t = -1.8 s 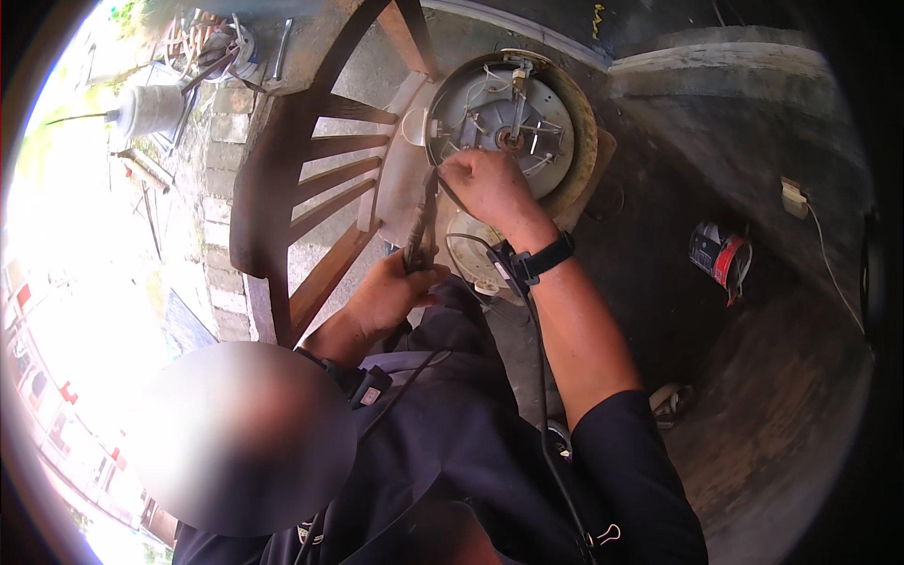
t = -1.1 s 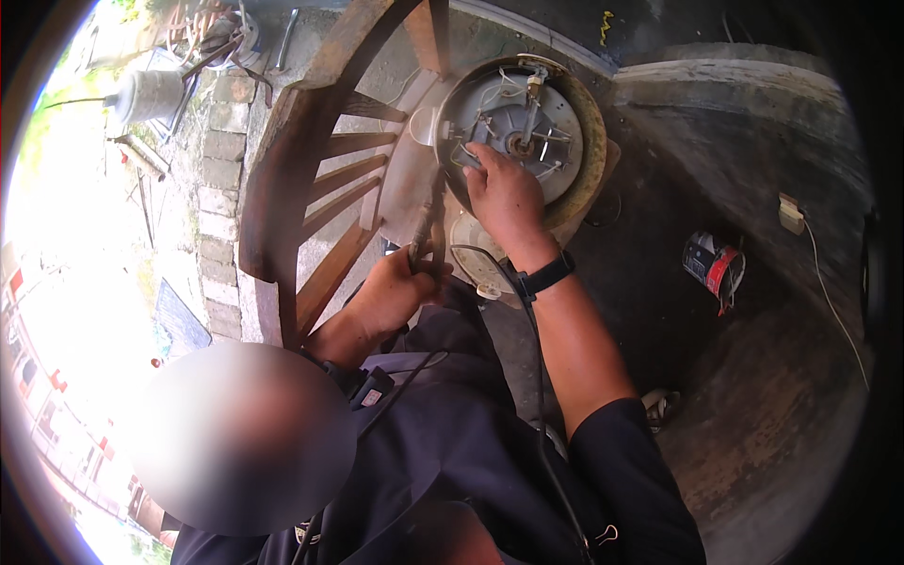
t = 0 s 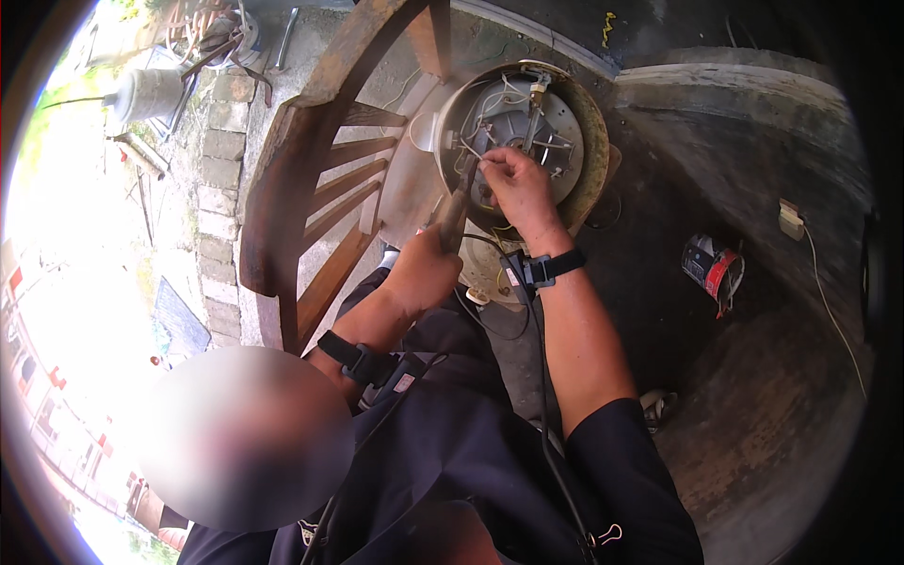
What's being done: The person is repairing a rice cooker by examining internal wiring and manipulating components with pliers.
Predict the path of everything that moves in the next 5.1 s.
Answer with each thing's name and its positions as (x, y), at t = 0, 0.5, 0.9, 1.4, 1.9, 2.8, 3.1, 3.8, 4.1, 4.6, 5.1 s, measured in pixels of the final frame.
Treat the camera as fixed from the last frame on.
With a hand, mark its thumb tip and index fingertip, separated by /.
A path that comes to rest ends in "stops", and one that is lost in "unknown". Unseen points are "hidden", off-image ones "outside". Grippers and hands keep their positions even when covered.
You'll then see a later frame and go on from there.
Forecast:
dark metal pliers: (456, 206) (458, 187) (461, 170) (460, 172) (450, 175) (434, 208) (422, 203) (406, 209) (409, 215) (506, 175) (507, 144)
round cream cooker base cover: (490, 266) (490, 266) (490, 266) (490, 266) (490, 266) (490, 266) (490, 266) (507, 280) (504, 272) (517, 276) (510, 269)
left hand: (450, 259)/(451, 246) (448, 233)/(447, 224) (436, 221)/(438, 206) (460, 212)/(438, 221) (446, 207)/(419, 212) (451, 243)/(451, 227) (435, 245)/(437, 241) (413, 257)/(420, 249) (418, 268)/(424, 248) (518, 242)/(521, 204) (518, 180)/(528, 174)
right hand: (482, 166)/(481, 163) (482, 168)/(483, 162) (485, 167)/(486, 165) (481, 167)/(481, 161) (481, 166)/(482, 161) (531, 113)/(539, 87) (588, 153)/(607, 142) (617, 185)/(610, 172) (625, 183)/(615, 172) (623, 180)/(614, 169) (618, 180)/(610, 168)

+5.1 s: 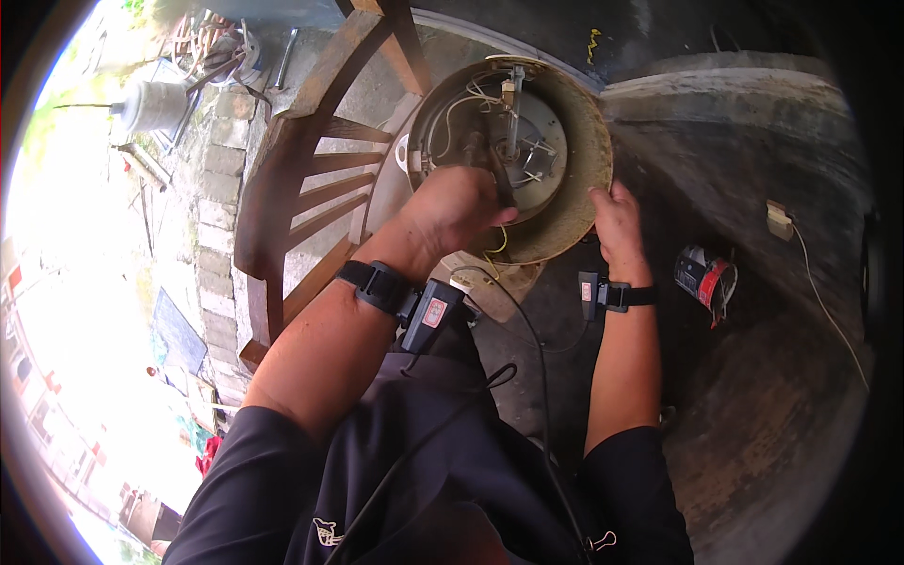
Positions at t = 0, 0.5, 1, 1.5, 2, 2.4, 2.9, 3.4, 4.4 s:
dark metal pliers: (480, 155) (482, 148) (487, 139) (492, 140) (494, 141) (480, 153) (517, 202) (469, 267) (394, 293)
cream rice cooker housing: (510, 161) (509, 162) (508, 162) (510, 164) (507, 165) (513, 164) (530, 163) (556, 176) (649, 217)
round cream cooker base cover: (483, 271) (484, 272) (491, 268) (494, 269) (498, 273) (497, 277) (514, 289) (500, 311) (538, 313)
white sleeved wire: hidden hidden hidden hidden hidden hidden (538, 134) (528, 187) (424, 173)
left hand: (491, 189)/(502, 184) (490, 180)/(507, 156) (489, 159)/(507, 147) (491, 150)/(507, 158) (498, 142)/(502, 160) (495, 174)/(497, 197) (523, 251)/(521, 258) (460, 328)/(467, 312) (392, 356)/(396, 332)
right hand: (592, 187)/(584, 177) (592, 190)/(584, 180) (592, 189)/(584, 182) (590, 191)/(583, 184) (590, 192)/(583, 183) (597, 196)/(589, 183) (607, 200)/(600, 186) (634, 227)/(632, 207) (651, 313)/(655, 298)

